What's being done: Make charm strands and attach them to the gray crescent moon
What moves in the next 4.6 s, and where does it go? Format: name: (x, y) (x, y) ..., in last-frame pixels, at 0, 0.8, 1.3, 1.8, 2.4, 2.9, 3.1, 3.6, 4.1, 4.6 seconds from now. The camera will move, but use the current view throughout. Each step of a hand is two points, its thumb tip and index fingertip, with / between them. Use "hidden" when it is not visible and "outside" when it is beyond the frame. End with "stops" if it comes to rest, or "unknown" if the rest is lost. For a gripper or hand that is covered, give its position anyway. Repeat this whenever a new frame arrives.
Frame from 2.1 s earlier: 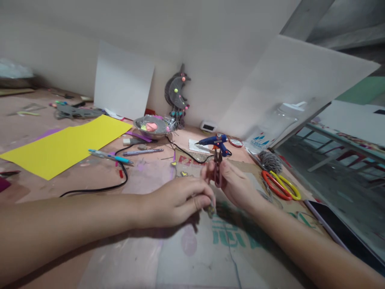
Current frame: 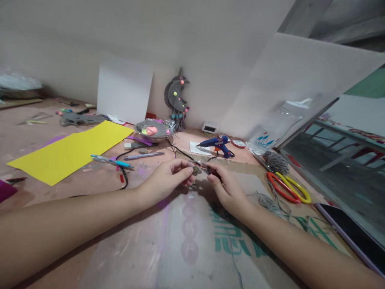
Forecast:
pink thread snips: (206, 168) (212, 168) (209, 171) (210, 171) (213, 173) (213, 173) (213, 173) (213, 173) (216, 174) (253, 162)
gray and yellow charm strand: (195, 174) (193, 179) (194, 180) (194, 181) (201, 221) stops
plain gray yarn crescent moon: (156, 126) (156, 126) (156, 126) (156, 126) (156, 126) (156, 126) (156, 126) (160, 130) (188, 117) (221, 142)
left hand: (196, 168)/(194, 173) (194, 175)/(197, 168) (194, 175)/(198, 167) (193, 177)/(201, 166) (178, 167)/(177, 169) (179, 168)/(179, 168) (178, 167)/(178, 167) (167, 136)/(163, 130) (186, 129)/(187, 125) (208, 160)/(215, 154)
right hand: (210, 176)/(202, 167) (211, 172)/(206, 164) (204, 178)/(205, 164) (213, 174)/(206, 173) (209, 219)/(192, 216) (257, 186)/(239, 173) (257, 181)/(244, 170) (246, 186)/(227, 173) (218, 175)/(216, 173) (259, 150)/(259, 153)

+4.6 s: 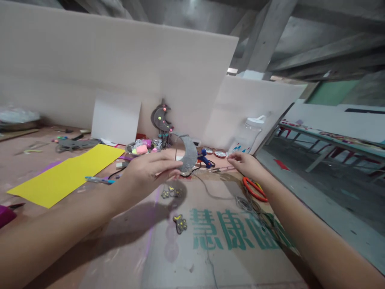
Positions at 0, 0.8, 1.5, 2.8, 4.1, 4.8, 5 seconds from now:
pink thread snips: (224, 169) hidden hidden hidden (216, 171) stops
plain gray yarn crescent moon: (189, 155) (197, 171) (202, 177) (200, 172) (192, 175) (196, 175) (192, 177)
left hand: (176, 170)/(182, 165) (184, 169)/(184, 171) (136, 145)/(134, 148) unknown
right hand: (227, 158)/(228, 160) (200, 172)/(198, 174) (204, 172)/(205, 175) (202, 169)/(205, 172) (193, 183)/(193, 188) (191, 185)/(198, 191) (193, 182)/(198, 194)

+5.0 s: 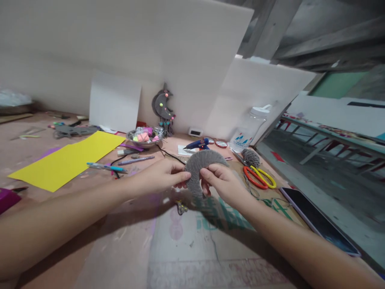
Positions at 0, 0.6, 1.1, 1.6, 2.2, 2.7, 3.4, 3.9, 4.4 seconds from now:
plain gray yarn crescent moon: (196, 165) (192, 158) (188, 153) (187, 149) (193, 165) (183, 150) (204, 190) stops
left hand: (191, 175)/(185, 186) (191, 171)/(185, 179) (187, 164)/(180, 173) (185, 153)/(176, 166) (193, 167)/(196, 152) (179, 148)/(174, 141) (165, 162)/(165, 164) (165, 162)/(166, 164) (172, 159)/(171, 159)
right hand: (199, 169)/(202, 181) (194, 179)/(194, 185) (199, 169)/(194, 175) (196, 177)/(199, 184) (196, 174)/(191, 182) (184, 153)/(187, 161) (213, 179)/(213, 175) (234, 167)/(233, 168) (226, 170)/(224, 164)

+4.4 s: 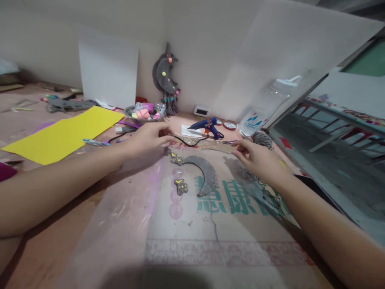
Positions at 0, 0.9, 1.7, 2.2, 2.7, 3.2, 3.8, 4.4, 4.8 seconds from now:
gray and yellow charm strand: (180, 187) hidden (185, 167) (187, 166) (186, 161) (181, 155) stops
blue hot glue gun: (207, 126) (207, 126) (207, 126) (207, 126) (207, 124) (229, 111) (229, 150) (221, 155) (221, 155)
right hand: (234, 152)/(233, 146) (222, 159)/(218, 158) (222, 159)/(218, 158) (227, 145)/(222, 136) (206, 132)/(209, 128) (220, 121)/(219, 121) (218, 156)/(216, 158) (212, 162)/(213, 161) (211, 161)/(214, 162)

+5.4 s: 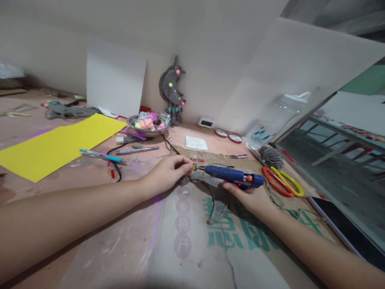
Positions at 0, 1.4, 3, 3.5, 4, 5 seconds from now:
blue hot glue gun: (236, 177) (235, 176) hidden (219, 126) (212, 136) (213, 137)

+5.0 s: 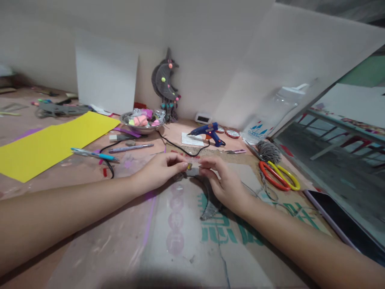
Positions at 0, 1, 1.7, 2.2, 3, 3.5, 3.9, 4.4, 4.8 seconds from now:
gray and yellow charm strand: (186, 170) (190, 173) (191, 174) stops
left hand: (190, 165)/(188, 169) (190, 171)/(189, 175) (190, 172)/(191, 174) (191, 171)/(189, 175) (191, 171)/(189, 174) (191, 171)/(192, 173) (194, 173)/(194, 173) (191, 172)/(190, 176) (191, 173)/(190, 176)
right hand: (205, 170)/(199, 166) (198, 174)/(197, 173) (194, 177)/(192, 163) (199, 172)/(197, 171) (199, 174)/(194, 174) (195, 173)/(192, 172) (194, 173)/(193, 175) (199, 171)/(195, 174) (198, 169)/(196, 173)

